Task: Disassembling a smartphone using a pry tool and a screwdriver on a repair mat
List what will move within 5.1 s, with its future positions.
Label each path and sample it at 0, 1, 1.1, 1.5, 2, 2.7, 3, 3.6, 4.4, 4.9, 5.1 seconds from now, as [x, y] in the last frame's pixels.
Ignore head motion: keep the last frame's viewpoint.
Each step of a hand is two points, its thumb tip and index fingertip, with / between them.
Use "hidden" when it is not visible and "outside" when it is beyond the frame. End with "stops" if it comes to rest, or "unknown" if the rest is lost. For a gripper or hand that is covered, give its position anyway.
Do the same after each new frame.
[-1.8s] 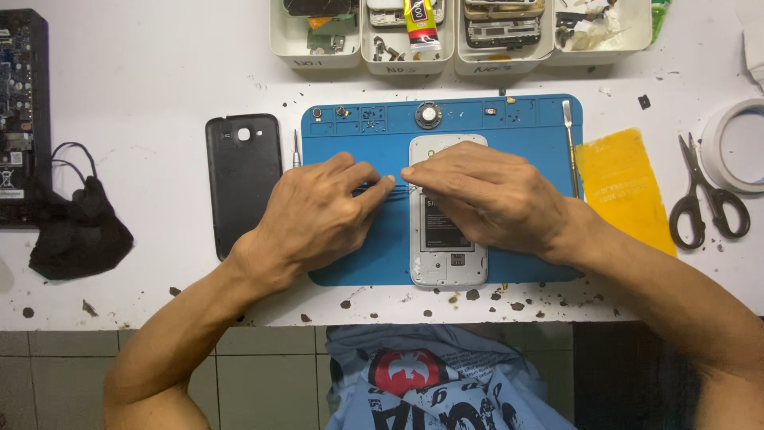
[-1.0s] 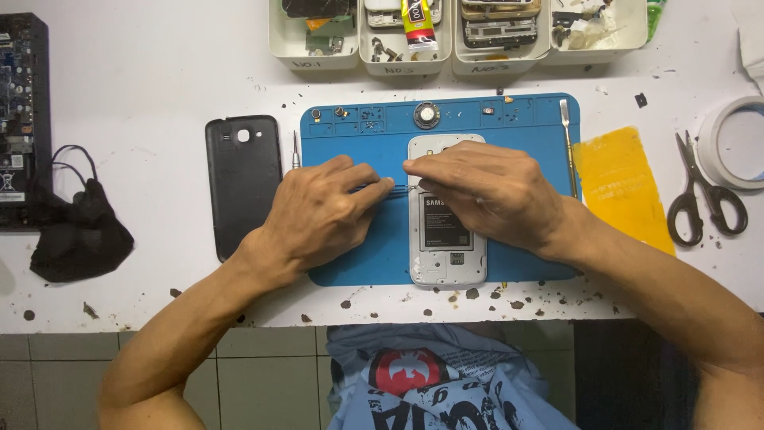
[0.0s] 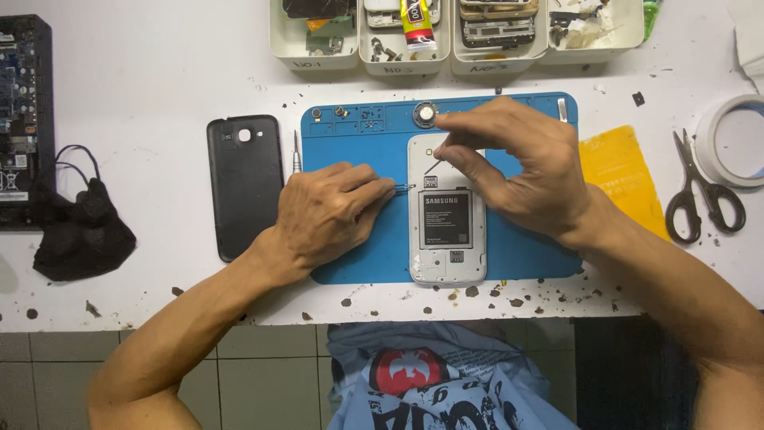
small black screwdriver: [439, 158] [424, 177] [423, 177] hidden hidden hidden hidden hidden hidden [440, 158] [448, 152]
right hand: [438, 156]/[441, 124] [424, 171]/[427, 156] [423, 170]/[425, 157] [413, 188]/[420, 174] [418, 184]/[401, 159] [419, 187]/[405, 174] [419, 179]/[404, 164] [418, 176]/[399, 150] [419, 177]/[396, 158] [441, 156]/[423, 130] [442, 152]/[426, 128]

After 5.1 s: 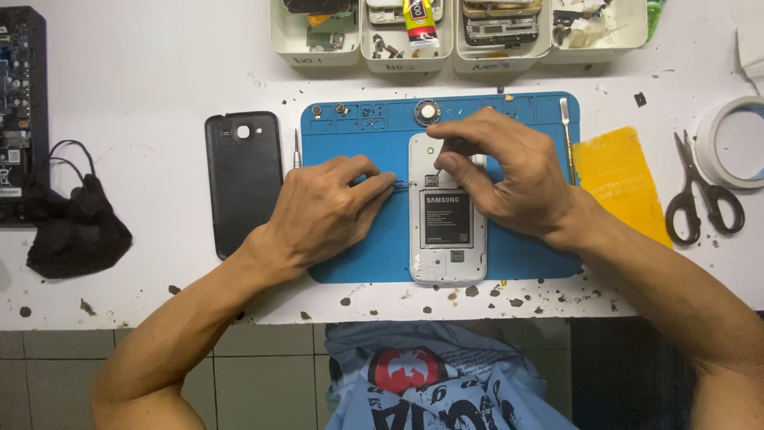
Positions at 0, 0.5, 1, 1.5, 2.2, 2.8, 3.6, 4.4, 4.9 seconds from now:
small black screwdriver: [450, 150] [451, 151] [450, 150] [447, 150] [425, 176] hidden hidden hidden hidden
right hand: [444, 151]/[428, 127] [441, 152]/[428, 128] [441, 149]/[427, 126] [436, 153]/[424, 131] [427, 161]/[425, 154] [419, 179]/[415, 175] [427, 181]/[402, 159] [426, 175]/[401, 150] [428, 171]/[400, 148]

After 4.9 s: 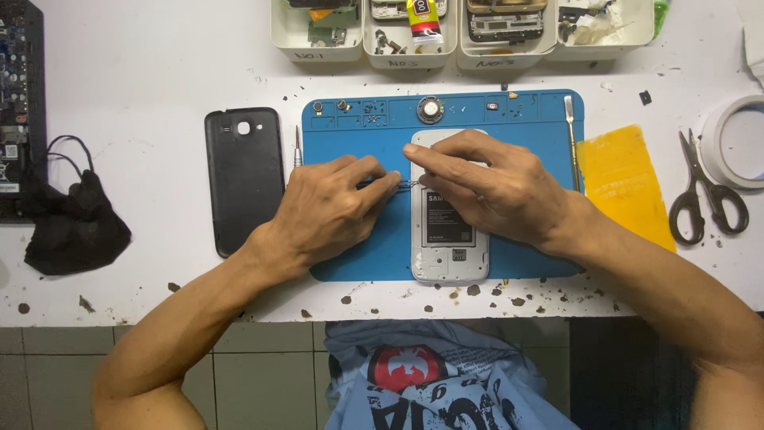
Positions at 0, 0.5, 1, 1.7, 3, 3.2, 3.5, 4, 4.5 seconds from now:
left hand: [388, 184]/[392, 185] [384, 179]/[394, 178] [379, 179]/[393, 177] [384, 183]/[394, 181] [376, 180]/[396, 179] [377, 178]/[395, 179] [372, 174]/[389, 176] [374, 176]/[391, 180] [382, 177]/[386, 183]

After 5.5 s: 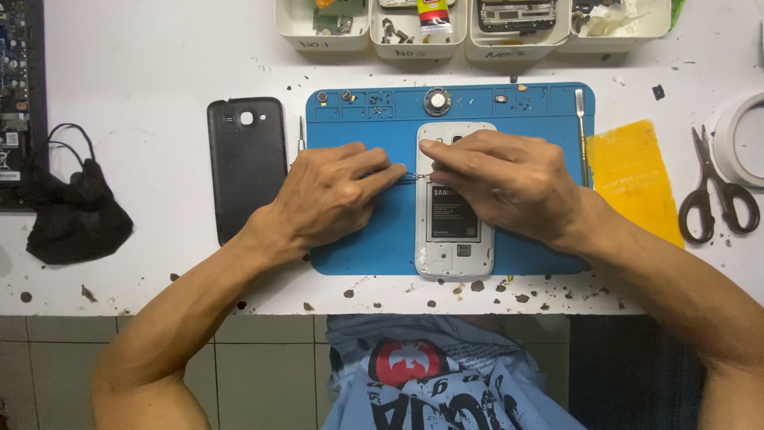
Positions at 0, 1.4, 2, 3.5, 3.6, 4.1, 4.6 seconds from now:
black tweezers: [403, 179] [403, 179] [404, 180] [405, 179] [405, 180] [405, 179] [388, 164]
left hand: [383, 173]/[396, 175] [374, 178]/[399, 169] [377, 172]/[398, 170] [383, 173]/[397, 176] [383, 174]/[397, 176] [384, 175]/[398, 175] [384, 168]/[394, 154]
right hand: [437, 167]/[422, 150] [436, 168]/[419, 148] [434, 173]/[420, 155] [432, 167]/[407, 148] [433, 167]/[407, 150] [434, 168]/[412, 150] [472, 136]/[473, 106]

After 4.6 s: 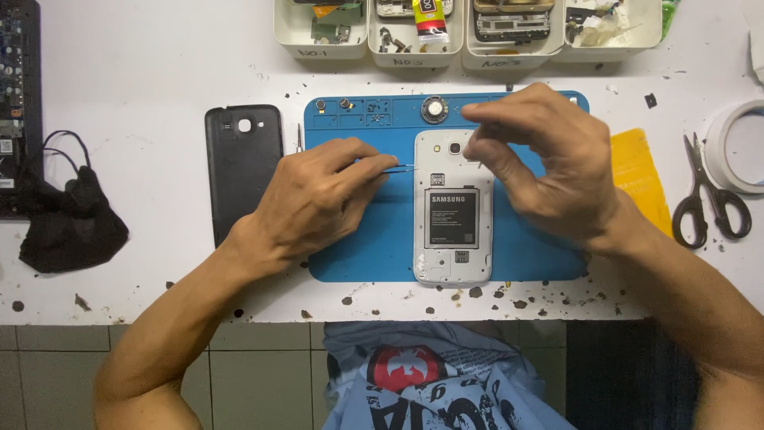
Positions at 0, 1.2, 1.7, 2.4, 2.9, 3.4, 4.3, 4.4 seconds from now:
black tweezers: [387, 171] [354, 158] [363, 162] [354, 169] [348, 163] [213, 99] [309, 149] [312, 146]
small black screwdriver: [472, 146] [477, 150] [514, 161] [516, 169] stops
silver precision screwdriver: [300, 142] [300, 142] [300, 142] [300, 142] [300, 142] [300, 142] [300, 142] [306, 212]
left hand: [382, 174]/[392, 160] [373, 164]/[373, 139] [378, 167]/[380, 144] [376, 164]/[388, 142] [372, 154]/[379, 138] [211, 41]/outside [314, 175]/[293, 162] [304, 174]/[297, 160]
right hand: [470, 144]/[471, 113] [474, 157]/[450, 145] [511, 155]/[511, 136] [595, 141]/[617, 144] unknown

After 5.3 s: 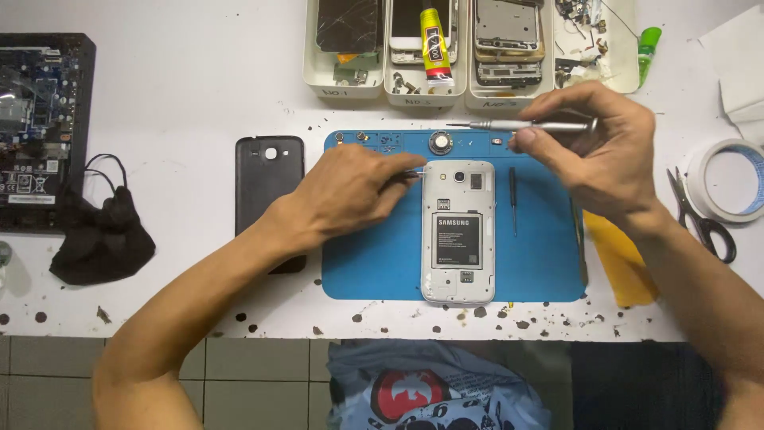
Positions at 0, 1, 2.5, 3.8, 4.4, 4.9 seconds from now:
black tweezers: [403, 176] [422, 176] [399, 206] [398, 206] [385, 207] [389, 207]
silver precision screwdriver: [525, 125] [594, 149] [470, 176] [451, 195] [450, 192] [453, 188]
left hand: [406, 182]/[424, 164] [412, 178]/[442, 140] [394, 204]/[398, 196] [391, 204]/[397, 200] [390, 206]/[403, 199] [391, 199]/[400, 207]
right hand: [520, 136]/[533, 116] [568, 167]/[578, 141] [459, 191]/[465, 174] [437, 211]/[437, 199] [436, 213]/[439, 199] [436, 210]/[440, 192]

